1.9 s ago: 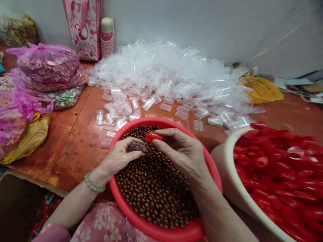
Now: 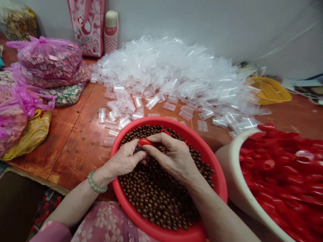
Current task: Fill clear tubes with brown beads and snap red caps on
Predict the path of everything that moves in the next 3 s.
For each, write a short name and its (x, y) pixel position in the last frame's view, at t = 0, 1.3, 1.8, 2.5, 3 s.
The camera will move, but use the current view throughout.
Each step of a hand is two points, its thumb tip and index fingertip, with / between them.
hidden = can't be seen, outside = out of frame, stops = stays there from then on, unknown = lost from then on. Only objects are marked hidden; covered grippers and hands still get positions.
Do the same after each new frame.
right hand: (146, 146)/(148, 145) (134, 157)/(139, 137) (144, 147)/(144, 146) (130, 165)/(139, 139) (132, 157)/(138, 136)

